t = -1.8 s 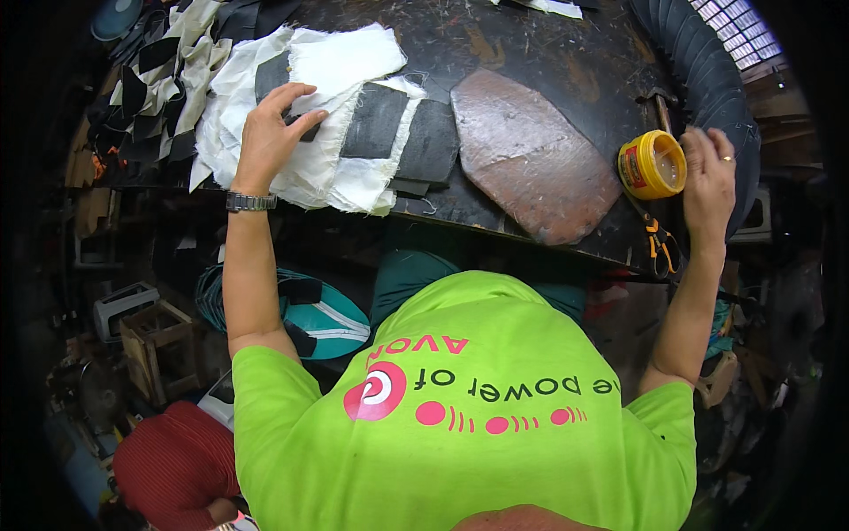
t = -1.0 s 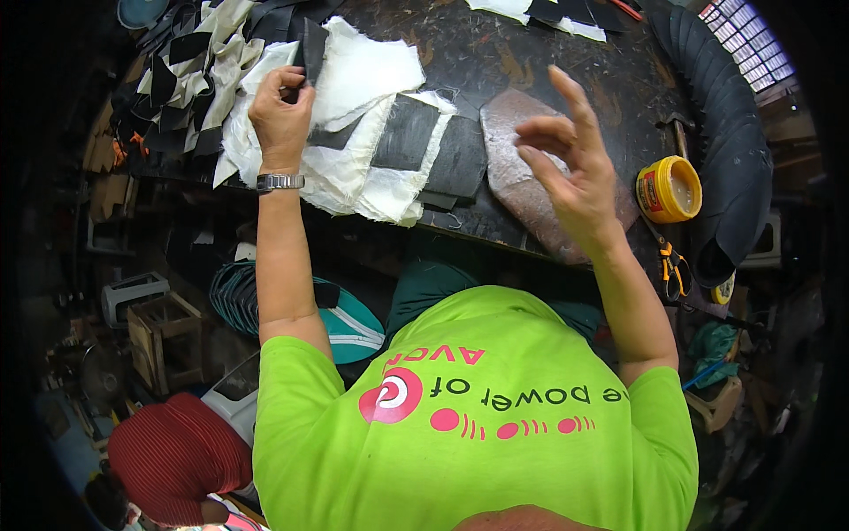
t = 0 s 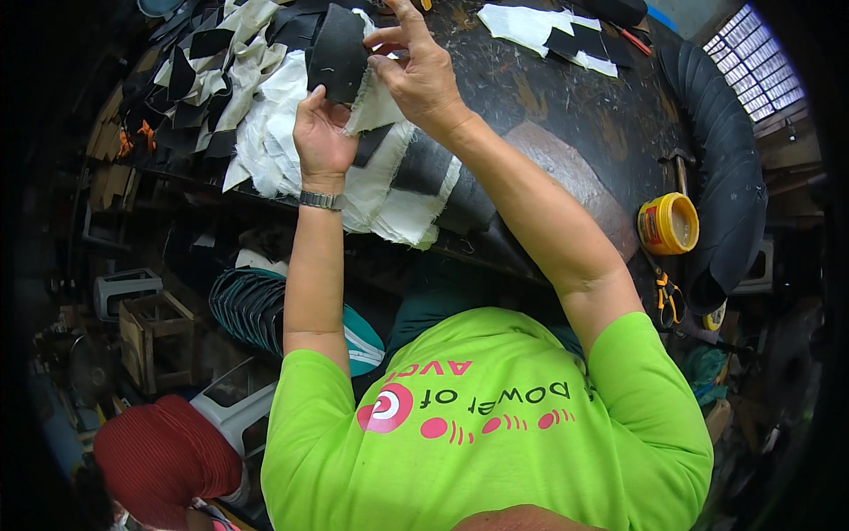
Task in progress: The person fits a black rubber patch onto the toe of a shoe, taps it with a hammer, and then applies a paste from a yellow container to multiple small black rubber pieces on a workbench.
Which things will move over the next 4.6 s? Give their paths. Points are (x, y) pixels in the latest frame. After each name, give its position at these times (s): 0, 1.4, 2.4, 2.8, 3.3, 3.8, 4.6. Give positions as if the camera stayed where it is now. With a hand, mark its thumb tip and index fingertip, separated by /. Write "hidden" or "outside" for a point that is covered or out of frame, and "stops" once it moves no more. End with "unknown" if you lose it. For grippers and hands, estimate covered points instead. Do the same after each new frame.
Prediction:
white fabric piece with black patch: (358, 69) (378, 73) (537, 214) (546, 236) (546, 226) (540, 223) (545, 201)
left hand: (312, 89)/(336, 66) (300, 72)/(327, 57) (527, 166)/(537, 144) (559, 230)/(574, 168) (552, 235)/(570, 158) (558, 170)/(554, 153) (566, 152)/(564, 137)
right hand: (375, 61)/outside (432, 269)/(417, 203) (588, 228)/(632, 180) (598, 220)/(615, 183) (576, 203)/(576, 174) (663, 189)/(618, 162) (550, 312)/(553, 277)

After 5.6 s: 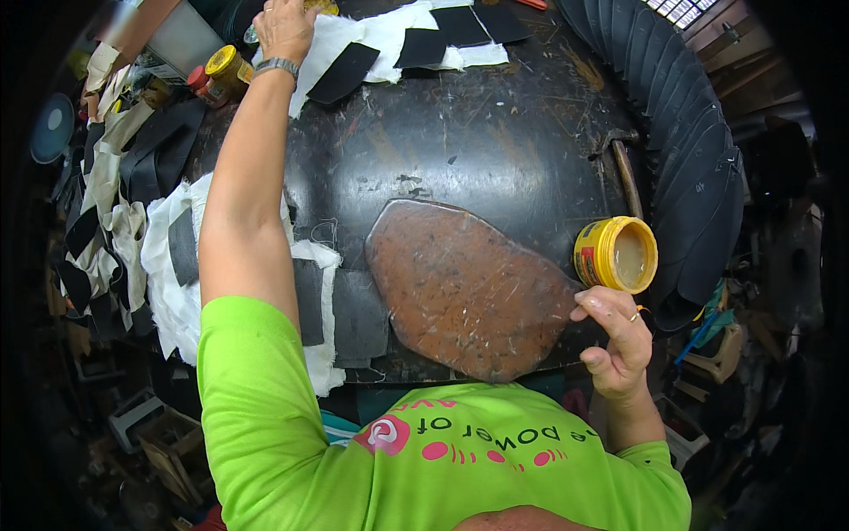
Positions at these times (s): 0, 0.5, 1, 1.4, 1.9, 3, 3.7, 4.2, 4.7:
white fabric piece with black patch: (332, 60) (303, 47) (286, 32) (335, 46) hidden (305, 75) stops
white fabric piece with black patch: (188, 228) (188, 228) (188, 228) (188, 228) (188, 228) (228, 209) (438, 314) (448, 301) (444, 284)
left hand: (322, 2)/outside (275, 39)/(265, 38) (356, 29)/(355, 21) (350, 74)/(354, 58) (289, 283)/(276, 256) (190, 236)/(182, 235) (479, 340)/(465, 322) (451, 293)/(457, 258) (456, 199)/(450, 174)
right hand: (572, 362)/(582, 300) (553, 347)/(564, 301) (540, 352)/(545, 309) (610, 344)/(605, 287) (651, 242)/(655, 224) (470, 365)/(445, 312) (554, 254)/(539, 220) (486, 257)/(493, 210) (552, 213)/(497, 206)

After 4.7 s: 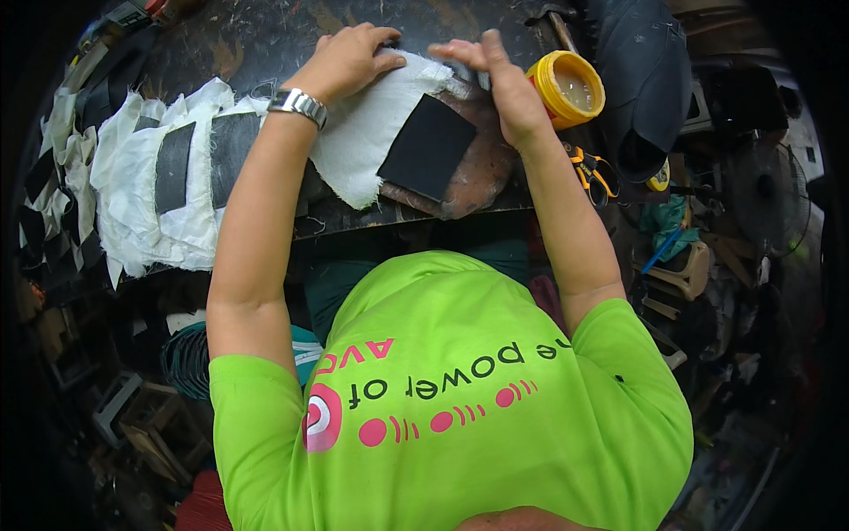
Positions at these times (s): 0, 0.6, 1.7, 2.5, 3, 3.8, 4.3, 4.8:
white fabric piece with black patch: (385, 130) (381, 131) (331, 50) (227, 2) hidden hidden (204, 6) (204, 6)
white fabric piece with black patch: (183, 186) (183, 186) (183, 186) (187, 181) (189, 178) (119, 132) (392, 135) (363, 101)
white fabric piece with black patch: hidden hidden hidden hidden hidden hidden (297, 67) (254, 66)
left hand: (394, 58)/(388, 41) (400, 47)/(393, 40) outside outside (206, 185)/(186, 157) (95, 95)/(109, 65) (430, 93)/(462, 78) (272, 120)/(268, 49)
right hand: (486, 40)/(433, 52) (467, 135)/(433, 100) (433, 187)/(412, 138) (439, 172)/(429, 117) (592, 93)/(579, 77) (583, 105)/(603, 106) (497, 127)/(520, 70) (444, 98)/(462, 26)

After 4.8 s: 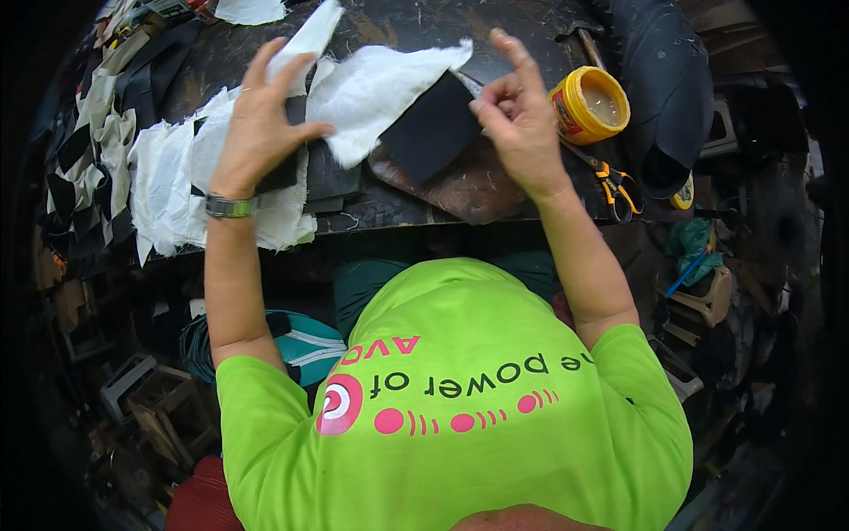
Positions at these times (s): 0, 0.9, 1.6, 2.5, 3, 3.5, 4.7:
white fabric piece with black patch: (401, 106) (425, 157) (432, 159) (441, 116) (432, 117) (435, 119) outside
white fabric piece with black patch: (299, 66) (250, 59) stops
left hand: (313, 119)/(312, 51) (461, 146)/(471, 103) (437, 120)/(438, 85) (442, 61)/(428, 51) (442, 58)/(430, 54) (441, 56)/(431, 47) (336, 82)/(332, 62)
right hand: (477, 108)/(494, 40) (495, 144)/(504, 88) (472, 146)/(467, 108) (612, 86)/(617, 75) (464, 189)/(451, 155) (463, 233)/(441, 191) outside

